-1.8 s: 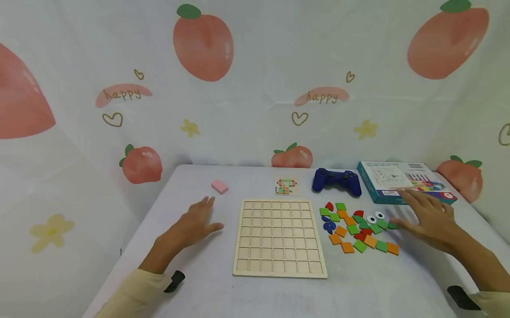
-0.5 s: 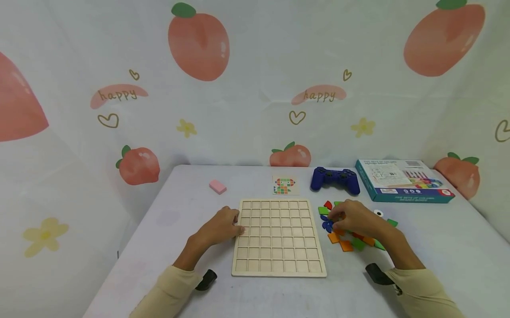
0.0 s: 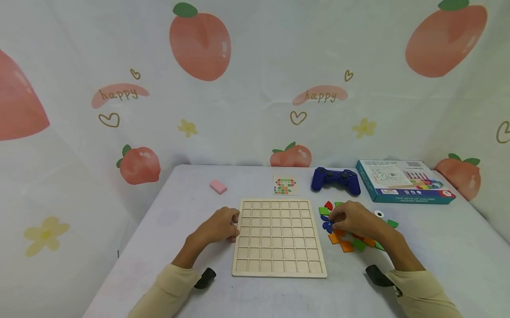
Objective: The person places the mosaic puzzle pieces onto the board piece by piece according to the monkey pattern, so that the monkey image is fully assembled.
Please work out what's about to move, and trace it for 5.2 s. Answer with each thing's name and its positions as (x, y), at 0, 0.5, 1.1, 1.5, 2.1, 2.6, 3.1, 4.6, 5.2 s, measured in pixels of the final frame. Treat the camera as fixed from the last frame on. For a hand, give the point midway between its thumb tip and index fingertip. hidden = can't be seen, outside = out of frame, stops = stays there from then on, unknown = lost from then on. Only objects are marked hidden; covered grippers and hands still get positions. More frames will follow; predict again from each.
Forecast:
blue semicircle tile: (331, 224) (331, 225) (323, 218) (311, 219) (305, 221) stops
orange square tile: (342, 213) (342, 213) (342, 213) (342, 213) (342, 213) (342, 213) (342, 213) (340, 214) (326, 213)
right hand: (329, 227) (329, 228) (320, 223) (308, 222) (302, 223) (312, 216) (337, 214) (339, 217) (324, 216)

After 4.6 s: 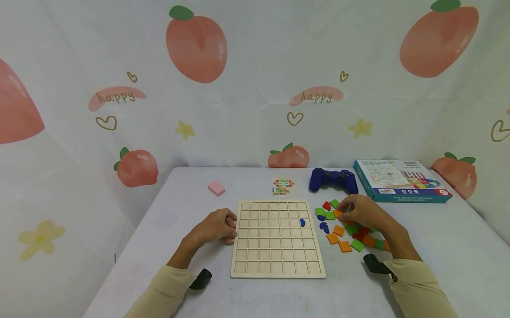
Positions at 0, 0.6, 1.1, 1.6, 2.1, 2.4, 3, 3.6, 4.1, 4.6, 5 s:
orange square tile: (338, 214) (324, 213) (304, 217) (295, 222) stops
red quarter-circle tile: (355, 212) (355, 212) (355, 212) (355, 212) (355, 212) (355, 212) (355, 212) (355, 212) (355, 212) (354, 209) (341, 203)
right hand: (337, 217) (322, 216) (302, 220) (293, 225) (292, 224) (299, 218) (333, 210) (356, 212) (356, 214) (353, 212) (339, 208)

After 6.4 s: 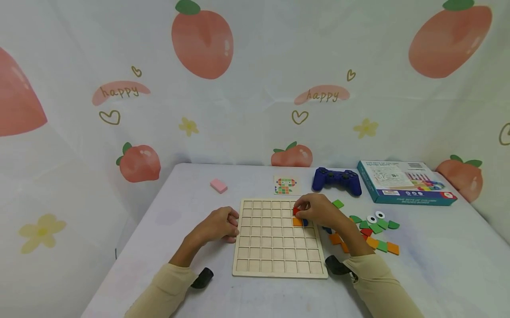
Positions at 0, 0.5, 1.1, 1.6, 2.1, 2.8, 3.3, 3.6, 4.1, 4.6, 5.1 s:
red quarter-circle tile: (330, 206) (330, 206) (330, 206) (330, 206) (330, 206) (330, 207) (324, 207) (315, 210) (302, 222) (297, 229) (297, 230)
right hand: (293, 213) (294, 213) (319, 202) (327, 204) (327, 207) (327, 210) (319, 210) (311, 213) (297, 227) (294, 233) (297, 232)

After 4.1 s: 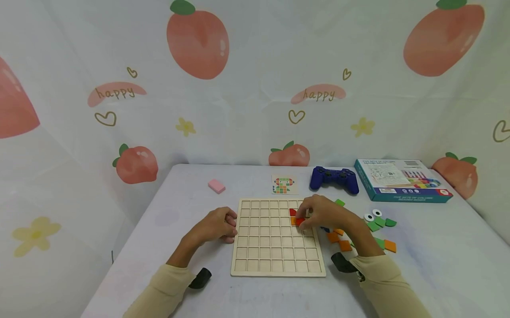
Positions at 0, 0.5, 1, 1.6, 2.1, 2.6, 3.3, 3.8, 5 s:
green square tile: (380, 222) (380, 222) (380, 222) (380, 222) (380, 222) (380, 222) (380, 222) (380, 223) (351, 223)
right hand: (295, 226) (291, 233) (295, 232) (294, 230) (301, 216) (336, 216) (377, 225) (381, 227) (348, 227)

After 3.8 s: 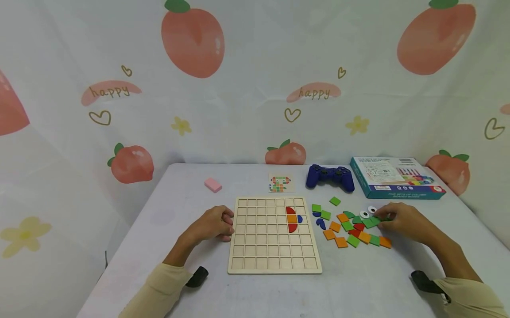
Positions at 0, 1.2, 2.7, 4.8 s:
green square tile: (375, 220) (346, 220) (282, 226) (282, 229)
right hand: (376, 224) (344, 224) (280, 230) (350, 206)

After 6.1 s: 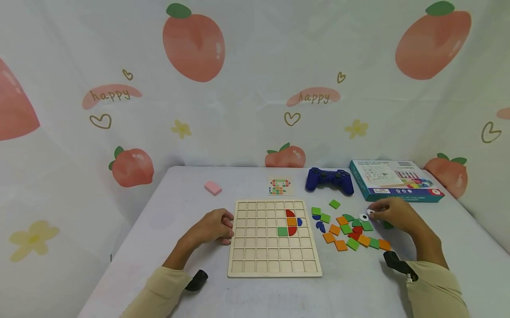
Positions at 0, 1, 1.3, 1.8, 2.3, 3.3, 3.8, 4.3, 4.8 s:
white eye tile: (371, 213) (324, 210) (312, 214) (296, 221) (282, 220) stops
right hand: (370, 214) (319, 212) (308, 215) (291, 222) (278, 223) (280, 221) (301, 208) (322, 203) (333, 206)

